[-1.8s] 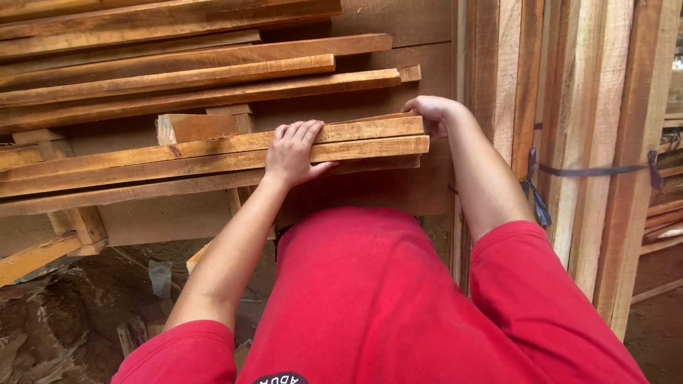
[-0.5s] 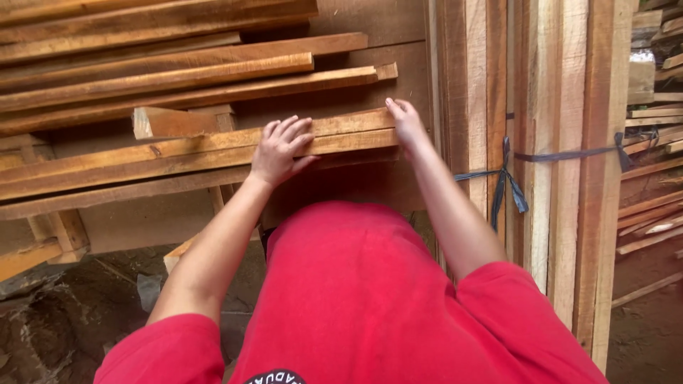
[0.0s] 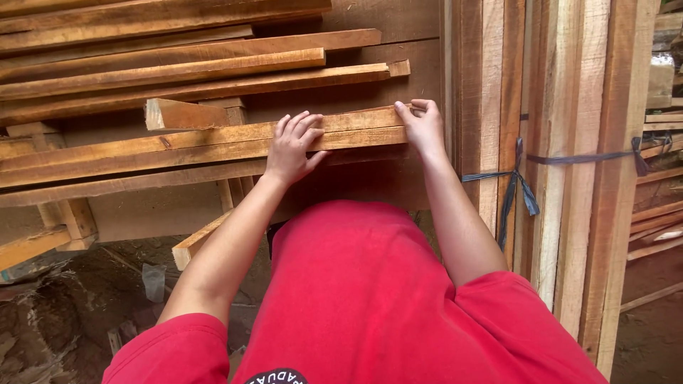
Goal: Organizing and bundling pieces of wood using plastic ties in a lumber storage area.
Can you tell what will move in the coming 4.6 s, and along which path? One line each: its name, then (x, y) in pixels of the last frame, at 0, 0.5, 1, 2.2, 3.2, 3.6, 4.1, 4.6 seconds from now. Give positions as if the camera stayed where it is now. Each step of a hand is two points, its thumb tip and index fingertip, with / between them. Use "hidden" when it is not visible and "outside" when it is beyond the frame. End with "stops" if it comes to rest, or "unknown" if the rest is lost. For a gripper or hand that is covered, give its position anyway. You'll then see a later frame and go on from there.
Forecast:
left hand: (326, 153)/(322, 132) (333, 152)/(324, 132) (338, 152)/(328, 129) (339, 148)/(329, 126) (342, 150)/(335, 125) (344, 152)/(334, 117) (348, 162)/(336, 117) (338, 168)/(335, 121)
right hand: (396, 105)/(414, 102) (401, 107)/(413, 112) (410, 103)/(406, 95) (434, 130)/(408, 124) (402, 130)/(399, 133) (420, 119)/(419, 115) (393, 102)/(398, 104) (351, 151)/(367, 108)

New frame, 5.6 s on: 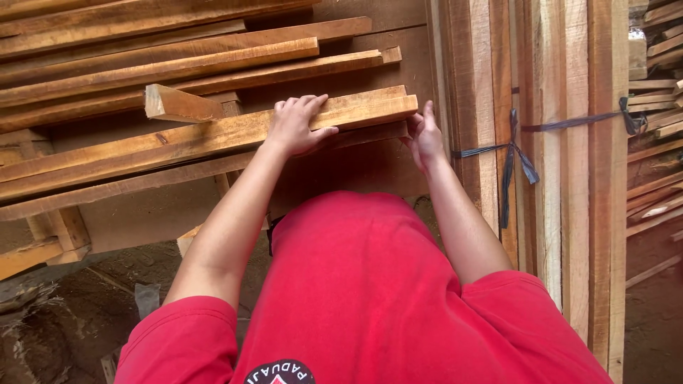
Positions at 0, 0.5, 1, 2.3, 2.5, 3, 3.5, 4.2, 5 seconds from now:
long golden wooden slat: (208, 146) (207, 136) (216, 136) (220, 137) (222, 136) (229, 122) (229, 121) (216, 141) (214, 156)
left hand: (335, 131)/(325, 96) (333, 133)/(324, 89) (329, 133)/(321, 92) (330, 131)/(329, 101) (330, 130)/(325, 108) (330, 109)/(325, 100) (327, 106)/(323, 99) (321, 139)/(311, 108) (197, 169)/(189, 148)
right hand: (434, 101)/(401, 105) (393, 129)/(394, 107) (407, 122)/(397, 118) (444, 97)/(405, 104) (439, 91)/(408, 97) (405, 105)/(403, 108) (407, 108)/(396, 112) (367, 125)/(372, 105) (380, 138)/(381, 114)

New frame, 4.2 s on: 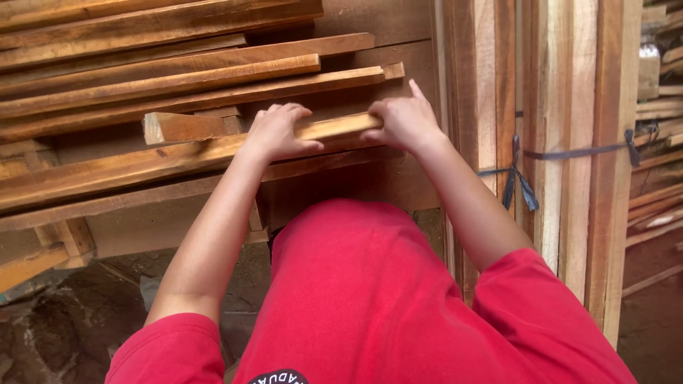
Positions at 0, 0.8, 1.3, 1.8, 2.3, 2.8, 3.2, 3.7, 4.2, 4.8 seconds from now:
long golden wooden slat: (208, 153) (209, 160) (215, 191) (152, 216) (148, 228) (147, 217) stops
long dark brown wooden slat: (203, 186) (203, 186) (203, 186) (203, 186) (203, 186) (115, 199) (124, 190) (142, 184) (144, 185) (152, 183)
left hand: (319, 147)/(310, 115) (193, 170)/(186, 149) (213, 195)/(210, 177) (208, 213)/(205, 195) (179, 217)/(174, 206) (164, 188)/(146, 172) (177, 196)/(153, 173) (178, 191)/(163, 169) (175, 188)/(170, 172) (172, 189)/(162, 173)
right hand: (367, 135)/(373, 114) (379, 148)/(381, 125) (315, 191)/(312, 169) (298, 202)/(295, 187) (282, 212)/(286, 195) (278, 164)/(282, 149) (271, 174)/(269, 155) (272, 169)/(274, 155) (267, 171)/(268, 155) (269, 170)/(268, 153)

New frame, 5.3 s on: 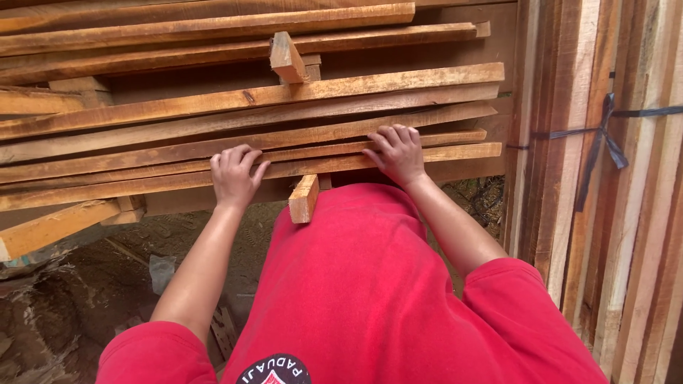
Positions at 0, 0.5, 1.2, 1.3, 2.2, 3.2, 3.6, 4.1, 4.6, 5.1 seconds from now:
long dark brown wooden slat: (256, 141) (255, 140) (250, 143) (250, 143) (250, 143) (250, 143) (253, 162) (252, 144) (255, 140) (256, 140)
thin wooden slat with angled tip: (267, 157) (260, 155) (253, 156) (253, 157) (257, 154) (256, 166) (256, 161) (257, 154) stops
left hand: (266, 162)/(259, 152) (254, 150)/(242, 132) (254, 165)/(244, 147) (250, 165)/(242, 148) (242, 167)/(239, 156) (238, 181)/(233, 155) (242, 173)/(239, 154) (246, 157)/(241, 137) (243, 151)/(235, 134) (241, 150)/(233, 134)
right hand: (364, 148)/(370, 133) (365, 130)/(369, 112) (367, 150)/(372, 137) (369, 150)/(374, 137) (370, 142)/(369, 133) (376, 156)/(377, 138) (382, 147)/(383, 126) (384, 137)/(382, 122) (376, 130)/(377, 115) (458, 97)/(477, 83)

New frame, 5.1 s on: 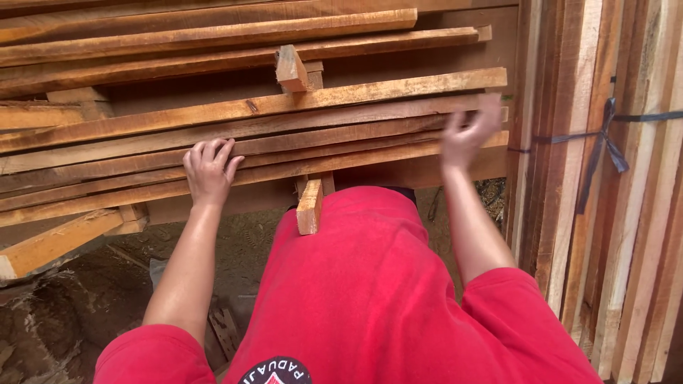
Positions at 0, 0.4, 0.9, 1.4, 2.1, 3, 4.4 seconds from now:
long golden wooden slat: (256, 174) (256, 174) (256, 174) (256, 174) (256, 174) (256, 174) (257, 152)
thin wooden slat with angled tip: (256, 160) (256, 160) (257, 154) (254, 163) (260, 141) (258, 137) (256, 131)
left hand: (241, 156)/(233, 141) (240, 152)/(223, 140) (246, 167)/(235, 153) (242, 171)/(234, 159) (242, 155)/(238, 134) (246, 150)/(242, 132) (236, 167)/(227, 147)
right hand: (459, 106)/(478, 93) (487, 86)/(501, 86) (390, 144)/(402, 129) (393, 160)/(401, 148) (397, 133)/(399, 111) (399, 122)/(404, 103) (390, 149)/(387, 128)

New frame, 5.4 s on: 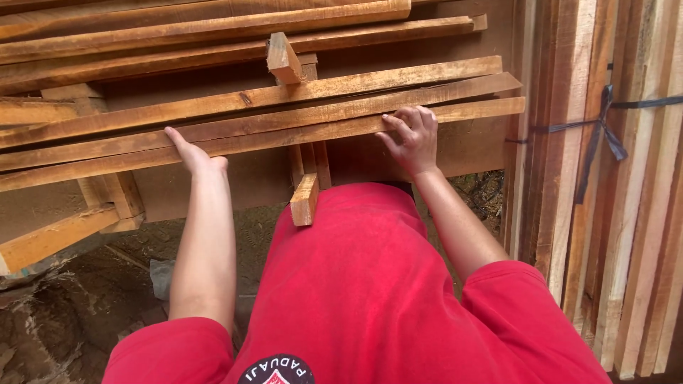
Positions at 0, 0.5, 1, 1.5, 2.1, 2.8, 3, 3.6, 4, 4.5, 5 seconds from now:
long golden wooden slat: (256, 141) (251, 138) (252, 147) (256, 149) (258, 142) (256, 143) (255, 142) (234, 144) stops
thin wooden slat with angled tip: (256, 124) (253, 120) (256, 128) (259, 130) (265, 122) (262, 124) (260, 122) (234, 125) (234, 125) (234, 125) (225, 130)
left hand: (168, 126)/(185, 147) (155, 124)/(173, 139) (158, 136)/(172, 152) (210, 120)/(166, 153) (431, 145)/(450, 74) (433, 134)/(452, 80) (435, 135)/(450, 83) (426, 127)/(425, 87) (223, 171)/(172, 109) (199, 168)/(173, 116) (97, 125)/(154, 138)
right hand: (377, 132)/(384, 118) (537, 79)/(514, 81) (519, 91)/(509, 94) (507, 87)/(501, 91) (508, 86)/(500, 88) (503, 85)/(504, 65) (504, 88)/(504, 68) (432, 129)/(454, 79) (431, 120)/(451, 70) (201, 165)/(178, 95) (216, 161)/(178, 96)

